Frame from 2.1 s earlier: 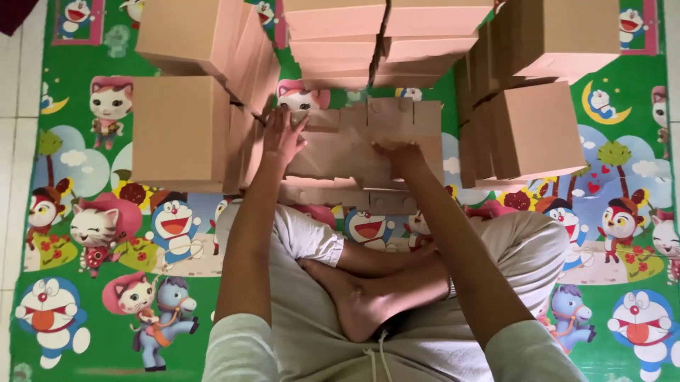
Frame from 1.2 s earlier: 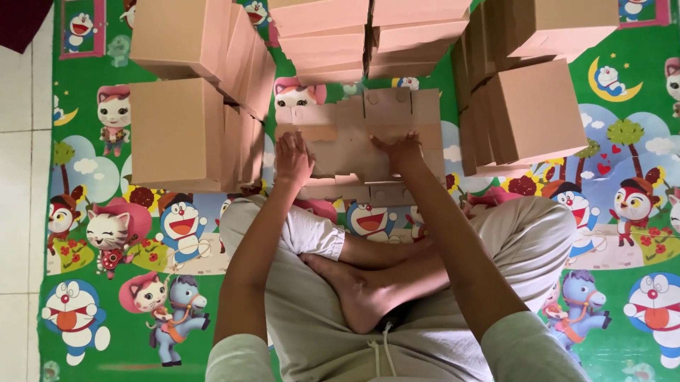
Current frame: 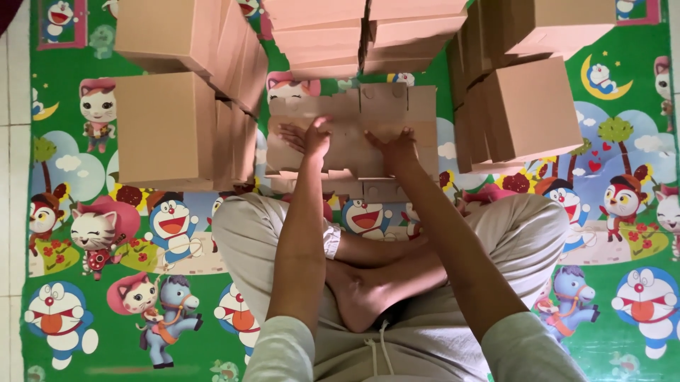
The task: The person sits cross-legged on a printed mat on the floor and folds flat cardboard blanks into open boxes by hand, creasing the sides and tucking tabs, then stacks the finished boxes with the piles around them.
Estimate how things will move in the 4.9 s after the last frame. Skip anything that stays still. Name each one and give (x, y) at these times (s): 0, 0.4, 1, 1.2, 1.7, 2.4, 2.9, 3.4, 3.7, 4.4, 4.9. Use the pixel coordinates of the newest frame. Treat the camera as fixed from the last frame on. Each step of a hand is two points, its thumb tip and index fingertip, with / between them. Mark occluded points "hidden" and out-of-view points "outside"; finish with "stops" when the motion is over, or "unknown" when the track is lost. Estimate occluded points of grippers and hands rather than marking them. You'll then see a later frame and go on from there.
brown cardboard box blank: (352, 136) (353, 135) (350, 133) (349, 135) (348, 135) (346, 139) (344, 146) (343, 140) (341, 140) (361, 147) (346, 214)
left hand: (332, 132)/(335, 118) (343, 120)/(329, 123) (343, 116)/(329, 125) (348, 116)/(327, 125) (312, 119)/(311, 132) (291, 129)/(287, 132) (279, 139)/(275, 149) (391, 161)/(396, 153) (423, 172)/(428, 164) (368, 211)/(363, 207) (394, 254)/(389, 241)
right hand: (393, 172)/(367, 132) (394, 173)/(372, 131) (390, 168)/(367, 128) (389, 170)/(366, 129) (387, 172)/(366, 128) (386, 173)/(363, 130) (389, 174)/(436, 150) (389, 177)/(388, 185) (406, 169)/(404, 174) (440, 206)/(446, 210) (394, 239)/(403, 232)

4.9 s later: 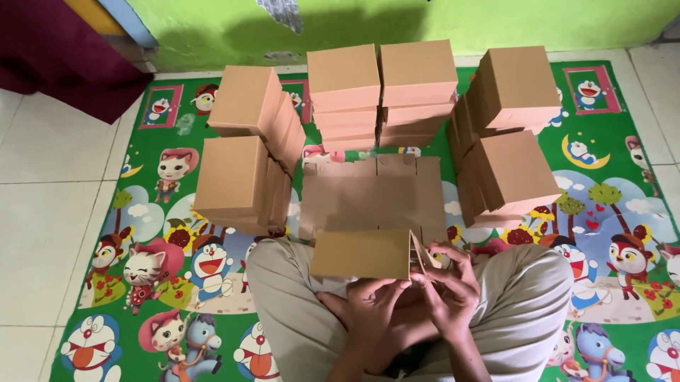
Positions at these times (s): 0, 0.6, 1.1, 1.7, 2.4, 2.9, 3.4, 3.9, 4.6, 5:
brown cardboard box blank: (370, 258) (370, 247) (365, 259) (371, 258) (372, 256) (404, 180) (354, 206) (346, 211) stops
left hand: (412, 295)/(407, 283) (400, 285)/(397, 279) (400, 294)/(396, 289) (399, 299)/(392, 290) (411, 301)/(396, 280) (430, 255)/(447, 248) (355, 268)/(366, 257) (389, 253)/(378, 248) (390, 254)/(385, 250) (386, 256)/(382, 260)
right hand: (411, 280)/(418, 273) (412, 286)/(409, 277) (412, 289)/(411, 278) (419, 305)/(412, 294) (407, 307)/(408, 297) (463, 279)/(464, 259) (410, 244)/(415, 234) (391, 247)/(395, 247) (385, 246)/(386, 234) (404, 237)/(403, 234)

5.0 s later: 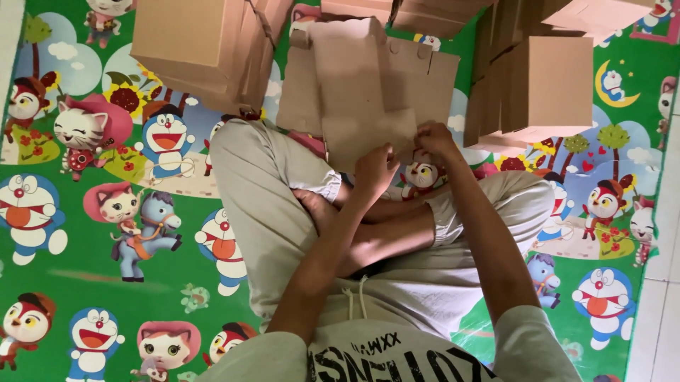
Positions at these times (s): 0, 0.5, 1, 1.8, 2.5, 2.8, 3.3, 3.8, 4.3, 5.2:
brown cardboard box blank: (355, 95) (360, 91) (361, 91) (366, 92) (362, 110) (360, 111) (370, 127) (369, 134) (363, 139) (370, 143)
left hand: (395, 158)/(389, 161) (399, 156)/(392, 150) (403, 151)/(394, 146) (403, 145)/(399, 147) (400, 96)/(385, 88) (378, 94)/(375, 91) (406, 143)/(399, 133) (407, 139)/(394, 121) (398, 157)/(389, 141) (404, 146)/(406, 138)
right hand: (413, 141)/(413, 137) (404, 146)/(410, 143) (405, 148)/(409, 146) (398, 153)/(402, 151) (399, 137)/(402, 135) (403, 132)/(402, 134) (412, 118)/(415, 121) (404, 132)/(412, 132) (413, 125)/(417, 134) (415, 141)/(417, 142)

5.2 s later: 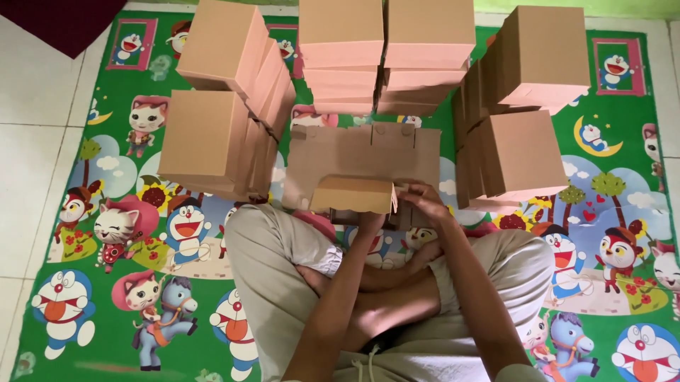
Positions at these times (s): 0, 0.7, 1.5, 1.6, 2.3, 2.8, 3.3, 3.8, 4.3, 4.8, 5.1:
brown cardboard box blank: (357, 199) (364, 207) (370, 208) (369, 200) (400, 196) (385, 206) (380, 206) (373, 218) (390, 196) (372, 176) (368, 176)
left hand: (386, 199)/(387, 192) (383, 212)/(383, 205) (341, 216)/(341, 209) (344, 219)/(345, 216) (423, 233)/(417, 218) (392, 221)/(393, 212) (389, 224)/(389, 209) (399, 256)/(399, 229) (421, 210)/(415, 204) (389, 199)/(389, 196) (389, 198)/(386, 191)
right hand: (397, 193)/(401, 194) (398, 200)/(398, 195) (422, 206)/(423, 197) (413, 223)/(412, 212) (415, 240)/(452, 211) (389, 246)/(422, 226) (386, 247)/(418, 220) (397, 243)/(412, 212) (434, 190)/(430, 193) (407, 198)/(408, 194) (396, 195)/(400, 193)

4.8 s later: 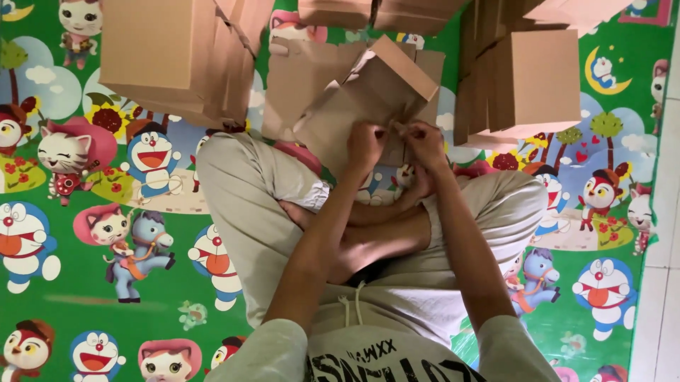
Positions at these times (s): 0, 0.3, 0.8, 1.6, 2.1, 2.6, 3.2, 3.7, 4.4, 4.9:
brown cardboard box blank: (367, 106) (362, 107) (358, 114) (357, 116) (359, 118) (385, 78) (384, 135) (374, 120) (362, 141) (364, 141)
left hand: (384, 134)/(385, 131) (384, 133)/(382, 124) (379, 140)/(379, 128) (377, 145)/(387, 128) (384, 157)/(386, 138) (366, 121)/(364, 120) (338, 139)/(341, 138) (428, 135)/(418, 114) (406, 160)/(397, 150) (403, 167)/(394, 154)
right hand: (403, 134)/(404, 129) (392, 130)/(397, 128) (390, 134)/(396, 130) (382, 141)/(386, 135) (403, 124)/(408, 110) (427, 111)/(443, 99) (413, 90)/(418, 89) (424, 143)/(429, 138) (406, 156)/(404, 150) (409, 167)/(409, 163)

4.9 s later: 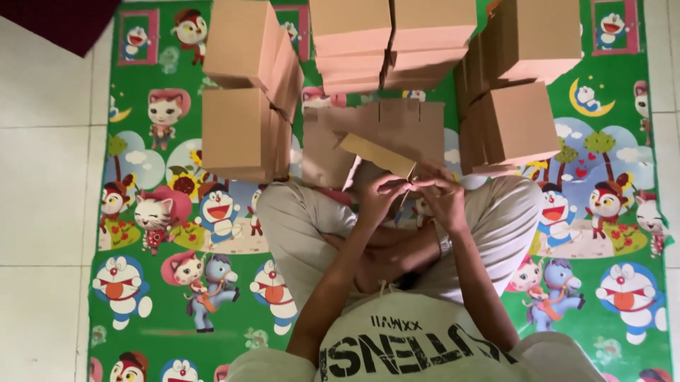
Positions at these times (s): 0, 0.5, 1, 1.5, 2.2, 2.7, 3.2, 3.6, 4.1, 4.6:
brown cardboard box blank: (377, 172) (383, 170) (399, 183) (382, 146) (389, 145) (385, 144) (382, 143) (388, 149) (385, 149) (397, 152)
left hand: (411, 188)/(403, 179) (410, 185)/(405, 183) (365, 192)/(342, 153) (374, 202)/(345, 180) (400, 191)/(397, 188) (405, 199)/(402, 193) (407, 202)/(399, 188) (407, 212)/(406, 197) (407, 207)/(401, 196) (405, 205)/(410, 195)
right hand: (414, 187)/(414, 184) (407, 191)/(418, 176) (412, 161)/(411, 151) (402, 193)/(414, 182) (411, 191)/(409, 191) (411, 186)/(411, 188) (410, 194)/(409, 193) (413, 202)/(416, 202) (410, 201)/(410, 202) (407, 206)/(410, 205)

